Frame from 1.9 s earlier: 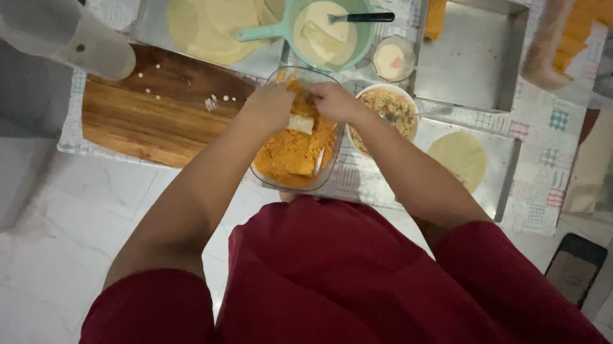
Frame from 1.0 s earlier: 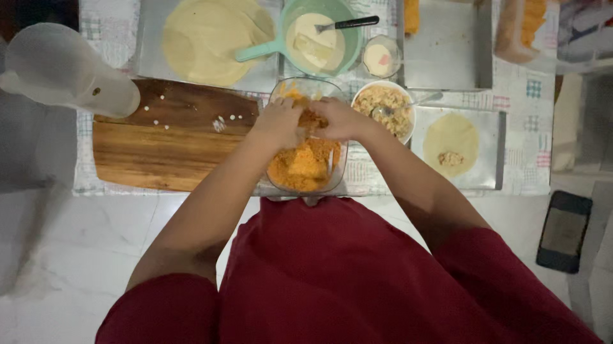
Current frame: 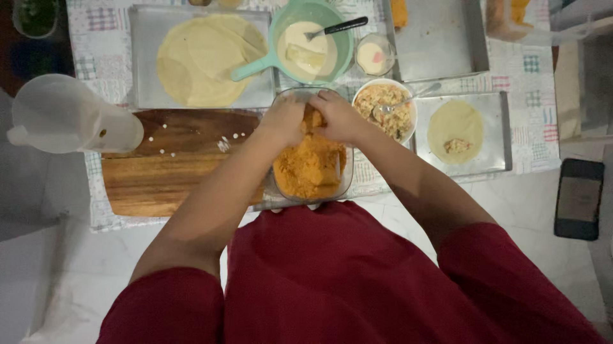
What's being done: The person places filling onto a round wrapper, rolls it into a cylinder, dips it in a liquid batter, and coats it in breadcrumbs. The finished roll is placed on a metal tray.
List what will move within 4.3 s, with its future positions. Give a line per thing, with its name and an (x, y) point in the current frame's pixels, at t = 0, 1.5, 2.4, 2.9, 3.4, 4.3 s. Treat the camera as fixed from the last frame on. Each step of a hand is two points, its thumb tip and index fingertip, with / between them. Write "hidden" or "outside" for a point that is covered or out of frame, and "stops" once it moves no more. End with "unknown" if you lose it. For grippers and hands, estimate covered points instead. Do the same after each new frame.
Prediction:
left hand: (299, 134)/(300, 113) (295, 139)/(300, 118) (310, 183)/(301, 152) (300, 157)/(289, 140) (299, 134)/(295, 120) (299, 121)/(300, 108)
right hand: (315, 134)/(306, 103) (315, 140)/(310, 117) (320, 181)/(316, 159) (323, 153)/(318, 139) (325, 136)/(317, 122) (318, 118)/(313, 110)

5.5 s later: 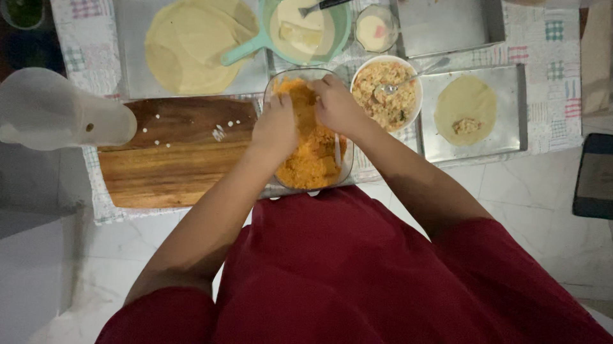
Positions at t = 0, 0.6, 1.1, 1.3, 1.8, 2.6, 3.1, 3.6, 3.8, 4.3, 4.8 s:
breadcrumb-coated roll: (303, 103) (298, 116) (305, 118) (304, 117) (304, 118) (305, 118) (300, 115) (302, 121) (304, 116) stops
left hand: (289, 127)/(284, 100) (279, 125)/(286, 108) (296, 133)/(294, 107) (294, 154)/(294, 125) (299, 152)/(289, 140) (296, 131)/(291, 114) (294, 148)/(293, 120) (301, 158)/(301, 135) (295, 156)/(296, 144) (303, 141)/(306, 128) (302, 143)/(300, 136)
right hand: (321, 104)/(311, 89) (314, 115)/(302, 102) (313, 134)/(306, 103) (319, 140)/(314, 117) (321, 144)/(318, 130) (314, 134)/(309, 124) (315, 139)/(307, 117) (322, 144)/(313, 126) (325, 145)/(324, 141) (314, 139)/(313, 138) (311, 143)/(315, 139)

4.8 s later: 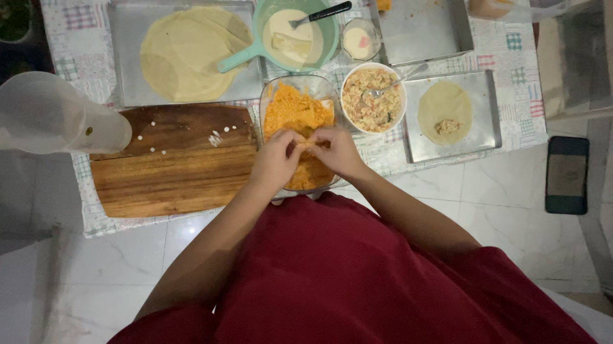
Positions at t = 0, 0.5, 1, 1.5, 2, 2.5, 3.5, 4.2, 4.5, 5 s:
breadcrumb-coated roll: (302, 120) (302, 120) (301, 120) (299, 112) (297, 104) (304, 107) (299, 123) (299, 145) (299, 136) (299, 131)
left hand: (301, 146)/(299, 140) (290, 141)/(295, 134) (288, 139)/(290, 109) (284, 129)/(290, 101) (291, 123)/(278, 99) (292, 120)/(298, 105) (289, 132)/(285, 116) (293, 156)/(281, 139) (295, 144)/(293, 130) (286, 134)/(292, 118)
right hand: (309, 147)/(312, 143) (308, 147)/(308, 146) (306, 139)/(306, 107) (308, 129)/(300, 101) (315, 108)/(301, 90) (326, 110)/(313, 99) (310, 137)/(302, 129) (310, 153)/(306, 137) (306, 145)/(295, 132) (313, 142)/(311, 134)

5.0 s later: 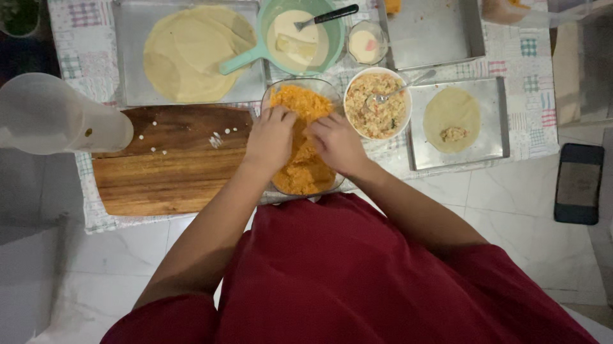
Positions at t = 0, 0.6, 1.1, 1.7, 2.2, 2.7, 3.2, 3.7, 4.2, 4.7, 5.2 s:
breadcrumb-coated roll: (302, 130) (304, 131) (305, 133) (308, 135) (309, 135) (312, 145) (311, 154) (307, 142) (313, 144) stops
left hand: (289, 132)/(295, 116) (296, 136)/(297, 129) (300, 142)/(295, 139) (301, 142)/(300, 138) (302, 146)/(303, 143) (306, 154)/(305, 152) (299, 157)/(301, 152) (298, 146)/(299, 141) (302, 153)/(302, 149) (306, 146)/(310, 143) (301, 152)/(305, 149)
right hand: (315, 141)/(314, 133) (320, 147)/(309, 133) (318, 147)/(314, 122) (320, 143)/(318, 121) (326, 144)/(313, 132) (319, 145)/(311, 135) (320, 151)/(316, 147) (318, 144)/(319, 143) (320, 147)/(325, 145) (332, 147)/(327, 132) (326, 149)/(318, 137)

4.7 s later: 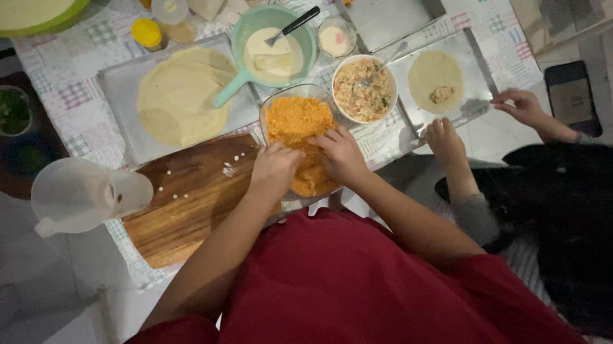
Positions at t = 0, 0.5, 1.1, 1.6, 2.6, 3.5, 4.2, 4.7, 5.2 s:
pale folded wrapper roll: (273, 63) (273, 63) (273, 63) (273, 63) (273, 63) (260, 76) (255, 78) (263, 74) (263, 77)
left hand: (298, 160)/(301, 156) (295, 167)/(298, 163) (299, 154)/(301, 144) (303, 161)/(299, 157) (295, 178)/(303, 169) (293, 176)/(298, 162) (290, 177)/(298, 163) (292, 175)/(298, 163) (295, 175)/(299, 163)
right hand: (321, 154)/(313, 143) (318, 157)/(306, 148) (307, 151)/(310, 116) (311, 156)/(306, 131) (304, 31)/(304, 24) (263, 83)/(260, 69) (264, 86)/(251, 70) (274, 72)/(264, 66) (271, 84)/(262, 69)

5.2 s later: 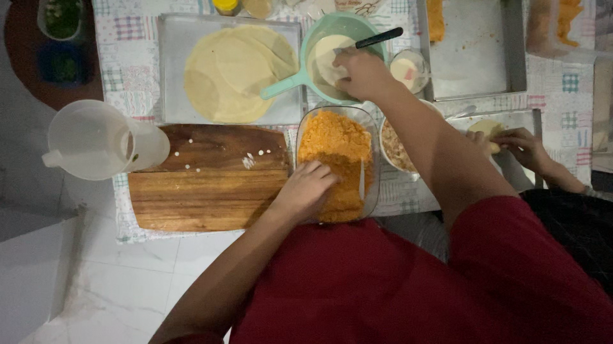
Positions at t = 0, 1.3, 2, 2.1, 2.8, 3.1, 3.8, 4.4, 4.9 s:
right hand: (340, 85)/(336, 66) (328, 76)/(328, 72) (326, 77)/(329, 73) (328, 75)/(332, 71) (341, 73)/(340, 65) (328, 73)/(332, 68) (330, 74)/(335, 69) (344, 74)/(343, 66) (342, 67)/(344, 62)

